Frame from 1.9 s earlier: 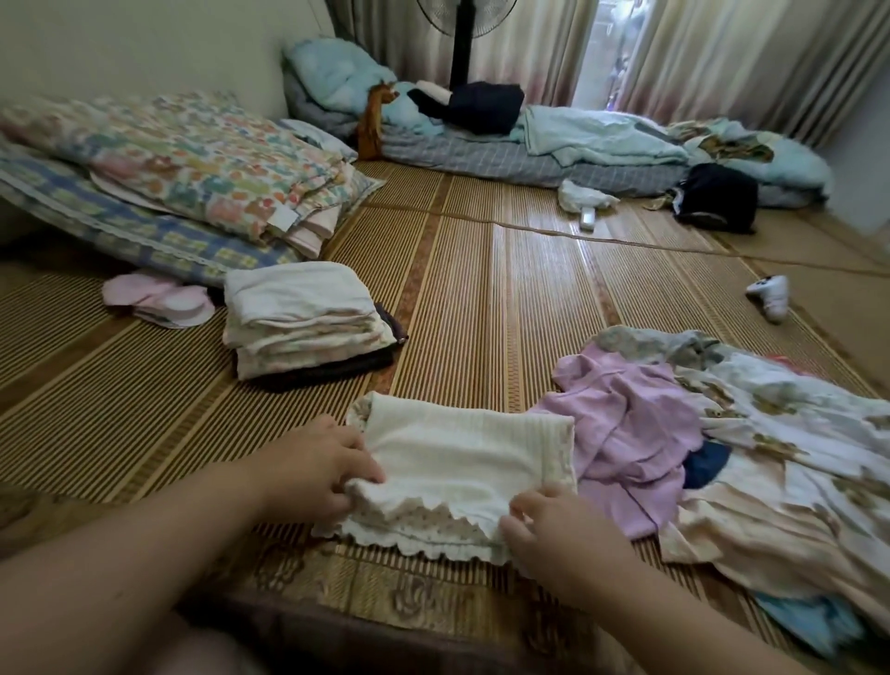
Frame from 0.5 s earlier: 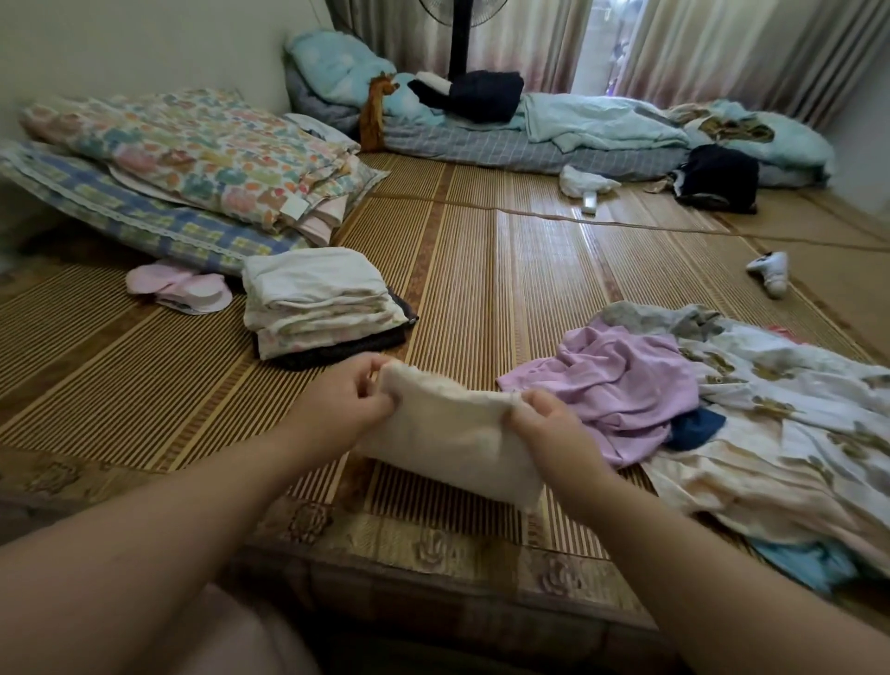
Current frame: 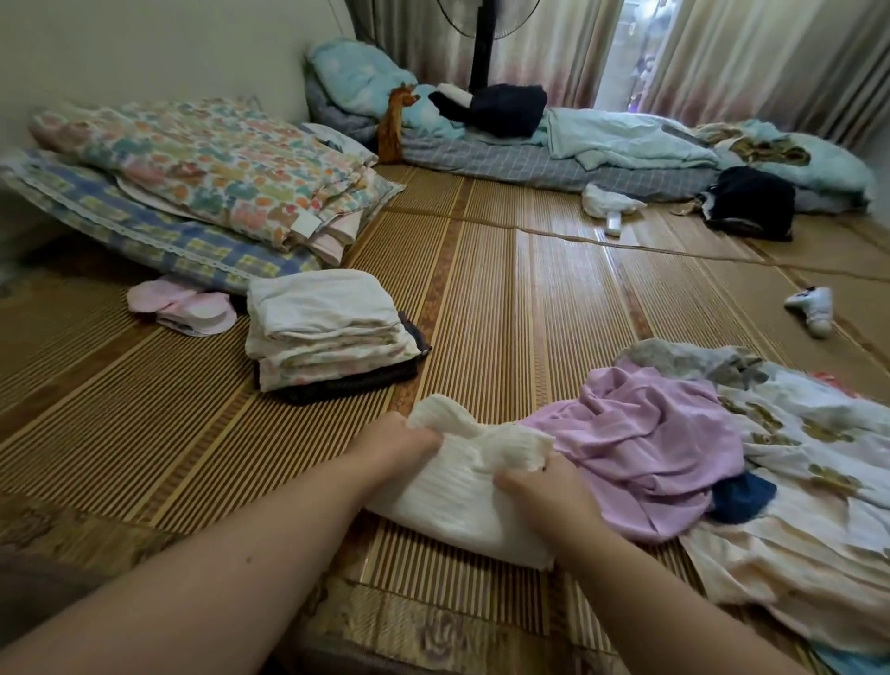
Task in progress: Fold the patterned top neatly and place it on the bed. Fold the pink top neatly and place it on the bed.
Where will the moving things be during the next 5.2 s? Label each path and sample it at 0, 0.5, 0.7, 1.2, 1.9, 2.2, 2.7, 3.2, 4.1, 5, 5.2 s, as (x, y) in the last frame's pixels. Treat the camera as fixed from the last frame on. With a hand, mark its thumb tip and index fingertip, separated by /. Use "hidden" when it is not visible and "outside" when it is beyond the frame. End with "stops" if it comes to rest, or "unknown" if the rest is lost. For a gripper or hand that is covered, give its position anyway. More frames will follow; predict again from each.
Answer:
cream ribbed top: (466, 484) (359, 266) (325, 297) (345, 307) (326, 304) stops
pink polo top with navy collar: (654, 445) (654, 445) (654, 445) (654, 445) (654, 445) (654, 445) (654, 445) (650, 461) (609, 490) (572, 586) (597, 566)
white garment with brown bear print: (814, 445) (814, 445) (814, 445) (814, 445) (814, 445) (827, 469) outside (869, 590) stops
left hand: (439, 431)/(418, 436) (286, 229)/(279, 232) (263, 266)/(253, 269) (329, 298)/(296, 247) (816, 574)/(822, 523) (791, 588)/(799, 536) (787, 562)/(782, 490) (593, 460)/(591, 435) (558, 338)/(514, 312) (663, 253)/(607, 279) (627, 381)/(588, 354)
right hand: (506, 470)/(510, 452) (394, 243)/(409, 223) (357, 261)/(372, 242) (400, 294)/(410, 251) outside outside outside (834, 425)/(828, 440) (669, 357)/(674, 358) (685, 254)/(689, 287) (708, 220)/(718, 224)

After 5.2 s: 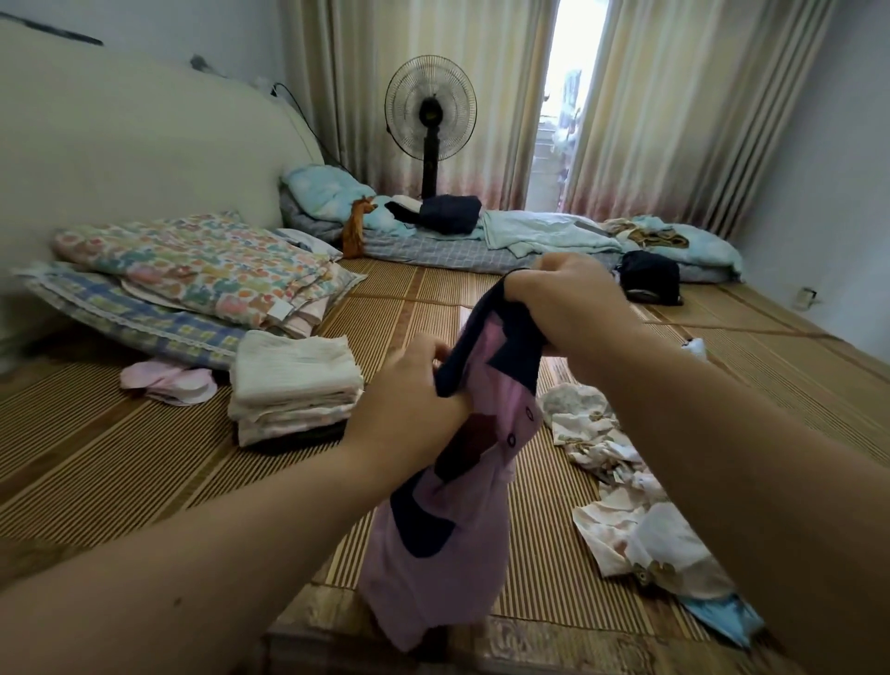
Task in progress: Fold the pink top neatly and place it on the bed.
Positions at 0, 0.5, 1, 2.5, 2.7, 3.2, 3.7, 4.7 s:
pink polo top with navy collar: (456, 480) (479, 508) (474, 517) (442, 524) (445, 528) (429, 534) (426, 527) (446, 488)
left hand: (480, 383)/(457, 369) (414, 416)/(455, 444) (433, 463)/(449, 434) (395, 445)/(384, 425) (347, 471)/(323, 472) (270, 474)/(254, 476) (337, 418)/(340, 424) (386, 378)/(381, 377)
right hand: (501, 291)/(508, 293) (566, 385)/(552, 397) (563, 430)/(559, 419) (468, 435)/(487, 412) (514, 463)/(542, 462) (538, 465)/(558, 466) (491, 414)/(494, 405) (497, 386)/(502, 378)

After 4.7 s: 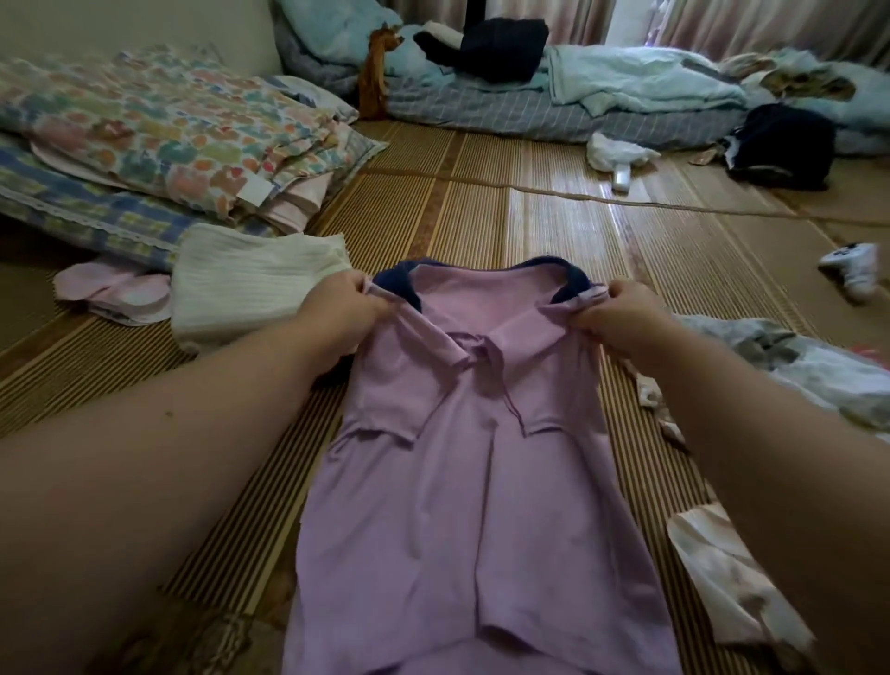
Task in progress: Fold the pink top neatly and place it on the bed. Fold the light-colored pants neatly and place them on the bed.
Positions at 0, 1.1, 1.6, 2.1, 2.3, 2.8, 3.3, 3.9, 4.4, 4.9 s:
pink polo top with navy collar: (480, 459) (480, 535) (488, 586) (514, 609) (531, 515) (531, 511) (460, 433) (268, 282) (317, 287) (317, 287)
left hand: (397, 304)/(389, 302) (385, 601)/(385, 545) outside (407, 669)/(405, 641) (462, 437)/(455, 445) (461, 460)/(416, 428) (363, 417)/(387, 405) (248, 281)/(201, 231) (305, 284)/(262, 211) (766, 606)/(771, 490)
right hand: (565, 320)/(574, 307) (550, 525)/(535, 492) outside/(471, 670) (600, 674)/(554, 670) (621, 475)/(593, 479) (577, 489)/(620, 501) (510, 378)/(523, 362) (296, 247)/(317, 203) (320, 256)/(342, 204) outside

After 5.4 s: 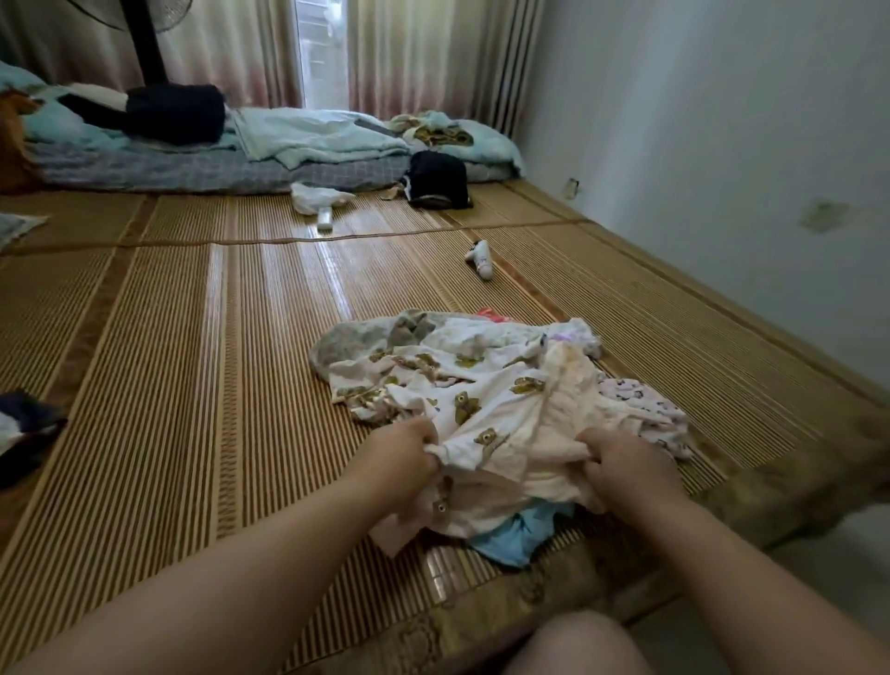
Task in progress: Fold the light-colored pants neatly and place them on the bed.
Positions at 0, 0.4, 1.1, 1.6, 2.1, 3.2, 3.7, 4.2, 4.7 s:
light peach garment: (563, 411) (524, 396) outside hidden outside outside outside (9, 475) (64, 542)
white garment with brown bear print: (466, 404) (413, 403) (425, 396) (433, 391) stops
left hand: (434, 448)/(439, 451) (404, 385)/(400, 382) (77, 351)/(87, 349) outside outside outside outside outside outside
right hand: (576, 455)/(569, 440) (599, 251)/(573, 270) (59, 165)/(169, 179) outside (49, 614)/(121, 539) (272, 407)/(245, 347) (233, 308)/(221, 280) (270, 308)/(290, 327) (340, 439)/(315, 436)

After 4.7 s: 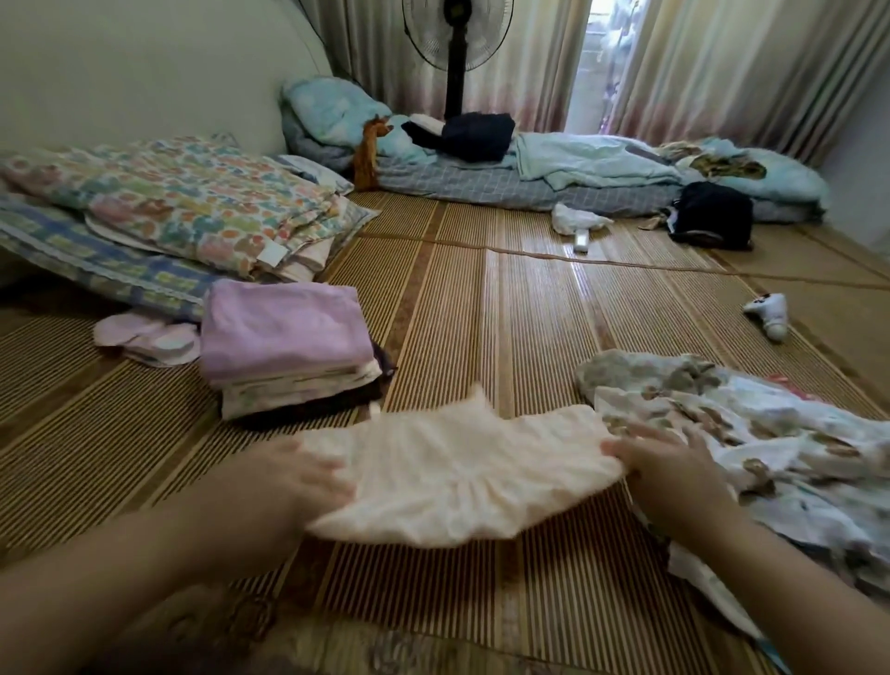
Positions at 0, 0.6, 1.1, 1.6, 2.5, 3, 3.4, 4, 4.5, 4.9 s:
light peach garment: (459, 470) (438, 496) (438, 477) (468, 522) (499, 500) (494, 489) (480, 512) (497, 480) (290, 288) (297, 319)
left hand: (297, 532)/(356, 521) (296, 630)/(364, 558) (427, 563)/(414, 582) (329, 558)/(337, 576) (500, 441)/(503, 402) (492, 402)/(487, 400) (440, 529)/(426, 534) (436, 433)/(431, 435) (214, 240)/(191, 230) (284, 304)/(274, 276)
right hand: (624, 467)/(598, 454) (412, 545)/(443, 478) (396, 658)/(396, 525) (526, 573)/(497, 552) (517, 437)/(535, 404) (543, 416)/(530, 375) (502, 516)/(502, 513) (547, 454)/(560, 444) (336, 252)/(356, 238) (297, 296)/(310, 283)

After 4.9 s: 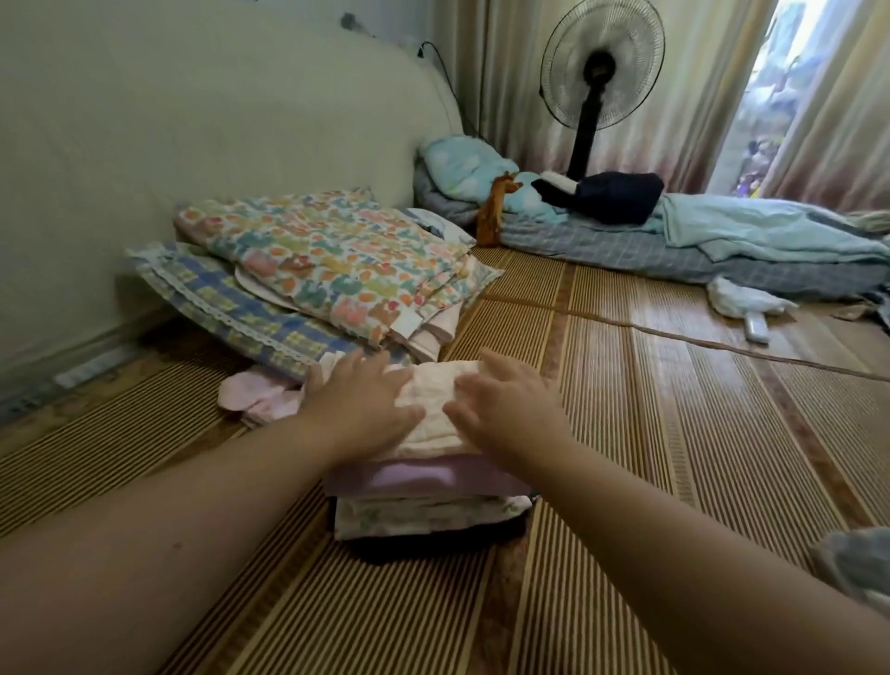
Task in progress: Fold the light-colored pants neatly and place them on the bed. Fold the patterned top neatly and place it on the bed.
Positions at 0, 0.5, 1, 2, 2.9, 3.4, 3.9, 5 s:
light peach garment: (428, 411) (435, 389) stops
left hand: (423, 400)/(412, 359) (435, 395)/(400, 339) outside unknown
right hand: (444, 398)/(454, 375) (475, 388)/(480, 352) outside unknown

